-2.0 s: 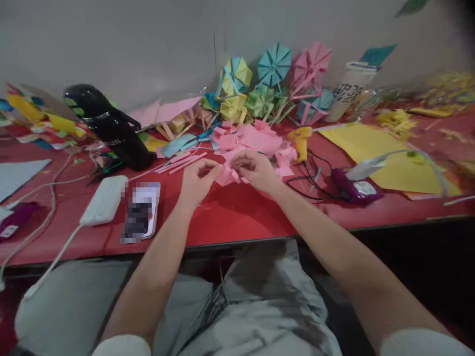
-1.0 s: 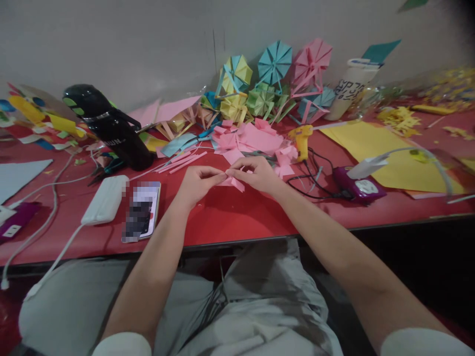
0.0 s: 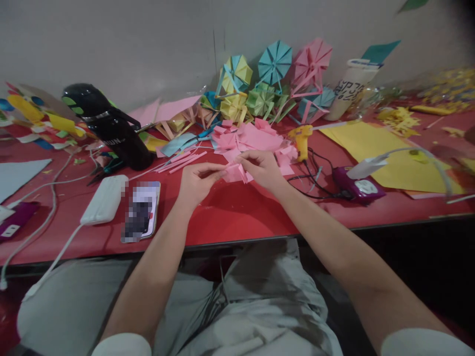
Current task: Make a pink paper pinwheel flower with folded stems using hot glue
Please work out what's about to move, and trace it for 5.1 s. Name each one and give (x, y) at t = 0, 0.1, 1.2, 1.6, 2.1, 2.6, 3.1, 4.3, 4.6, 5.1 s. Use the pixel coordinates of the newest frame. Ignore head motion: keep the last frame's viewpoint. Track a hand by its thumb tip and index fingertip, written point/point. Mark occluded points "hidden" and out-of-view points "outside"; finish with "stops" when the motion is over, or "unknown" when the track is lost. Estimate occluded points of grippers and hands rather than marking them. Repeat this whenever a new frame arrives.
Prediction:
small folded pink paper piece: (235, 173) (234, 172) (224, 172) (225, 171) (225, 175) (225, 170) (225, 174) (227, 186) (226, 186) (231, 182)
left hand: (229, 171)/(227, 169) (226, 170)/(225, 168) (222, 169)/(223, 169) (226, 170)/(227, 169) (224, 171)/(226, 173) (222, 168)/(217, 162) (222, 170)/(222, 164) (226, 177)/(224, 183) (223, 175)/(222, 181) (223, 168)/(223, 173)
right hand: (232, 159)/(234, 167) (232, 158)/(232, 166) (226, 170)/(229, 166) (227, 170)/(230, 169) (226, 172)/(228, 171) (229, 167)/(231, 168) (226, 170)/(229, 171) (224, 179)/(233, 184) (223, 178)/(228, 179) (230, 171)/(233, 168)

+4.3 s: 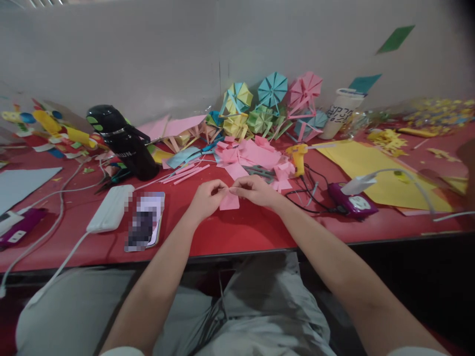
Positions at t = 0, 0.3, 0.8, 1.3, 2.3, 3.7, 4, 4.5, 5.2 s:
small folded pink paper piece: (229, 199) (228, 198) (234, 194) (248, 183) hidden hidden hidden hidden hidden
large pink paper sheet: (183, 125) (183, 125) (183, 125) (183, 125) (183, 125) (183, 125) (183, 125) (177, 127) (206, 127)
flat pink paper strip: (237, 171) (237, 171) (237, 171) (237, 171) (240, 178) (240, 194) (238, 196) (240, 196) (236, 195)
left hand: (229, 189)/(227, 195) (226, 188)/(225, 193) (226, 182)/(226, 186) (221, 184)/(220, 180) (222, 189)/(212, 158) (226, 203)/(235, 198) (224, 198)/(232, 194) (224, 199)/(233, 195) (221, 192)/(226, 183)
right hand: (227, 192)/(235, 197) (227, 190)/(230, 192) (232, 184)/(235, 181) (246, 173)/(243, 170) (256, 178)/(250, 178) (236, 177)/(236, 181) (213, 142)/(211, 140) (192, 125)/(193, 125) (227, 134)/(223, 119)

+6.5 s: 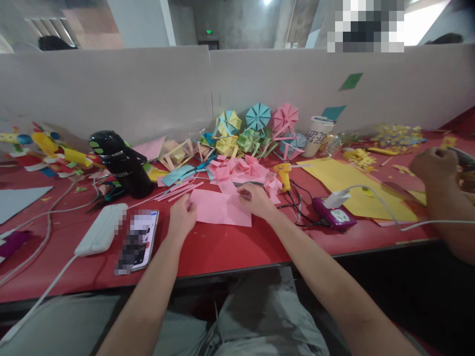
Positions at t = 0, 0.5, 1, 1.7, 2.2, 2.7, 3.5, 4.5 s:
large pink paper sheet: (221, 208) (223, 210) (224, 211) (224, 212) (225, 211) (220, 200) (220, 193) (221, 196)
left hand: (195, 203)/(195, 204) (196, 204)/(195, 206) (198, 204)/(198, 205) (198, 204)/(197, 207) (198, 204)/(198, 207) (196, 197)/(195, 192) (198, 201)/(198, 190) (200, 202)/(201, 194)

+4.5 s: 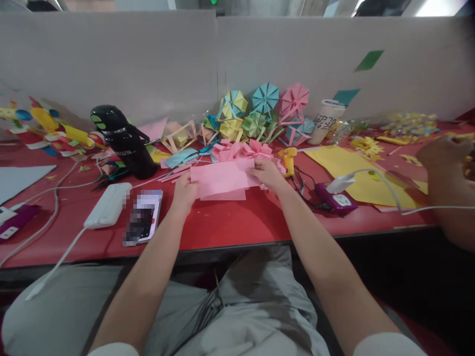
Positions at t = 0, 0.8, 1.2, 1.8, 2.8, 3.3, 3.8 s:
large pink paper sheet: (224, 177) (224, 179) (225, 184) (216, 185) (211, 184) (209, 187) (202, 187)
left hand: (203, 183)/(204, 175) (206, 179)/(204, 176) (198, 188)/(194, 170) (222, 199)/(227, 189) (214, 192)/(220, 191) (223, 199)/(226, 194) (215, 196)/(222, 195)
right hand: (244, 172)/(246, 171) (240, 170)/(243, 172) (239, 182)/(239, 179) (236, 180)/(235, 178) (239, 172)/(236, 164) (250, 172)/(243, 171) (222, 162)/(216, 148)

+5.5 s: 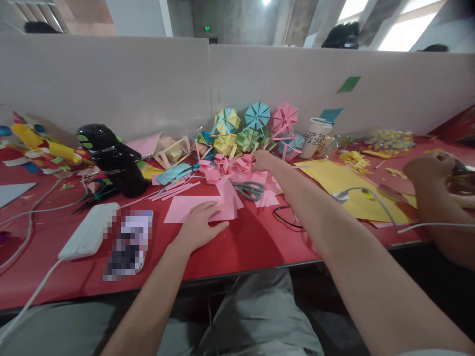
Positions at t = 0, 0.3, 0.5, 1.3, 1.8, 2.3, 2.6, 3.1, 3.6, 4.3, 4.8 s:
large pink paper sheet: (198, 208) (195, 208) (185, 203) (175, 217) stops
boxy folded pink paper piece: hidden hidden (256, 154) (222, 198) (237, 196) (234, 200) (238, 203) (238, 217) stops
folded pink paper piece with flap: hidden hidden hidden (220, 211) (216, 208) (211, 203) (210, 202) (211, 200) (207, 200) (205, 196) (208, 196)
yellow hot glue gun: (283, 174) (283, 174) (283, 174) (283, 174) (283, 174) (283, 174) (283, 174) (283, 174) (268, 177) (244, 183) (241, 188)
left hand: (224, 222)/(222, 211) (215, 215)/(218, 206) (205, 205)/(210, 199) (217, 206)/(218, 193) (208, 204)/(217, 202) (209, 204)/(208, 200) (206, 202)/(208, 196) (207, 203)/(210, 197) (208, 201)/(202, 192) (206, 200)/(200, 190) (212, 199)/(206, 194)

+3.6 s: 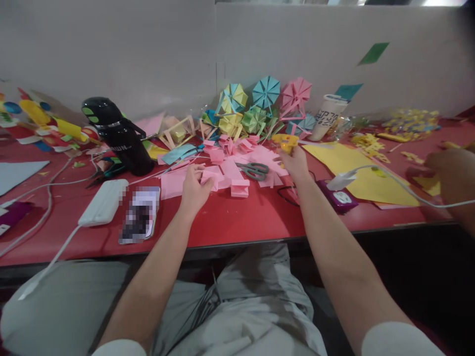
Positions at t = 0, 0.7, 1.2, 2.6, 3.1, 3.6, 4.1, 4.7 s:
yellow hot glue gun: (273, 156) (248, 161) (244, 165) (242, 167) (246, 164) (243, 164) (251, 165) (253, 167)

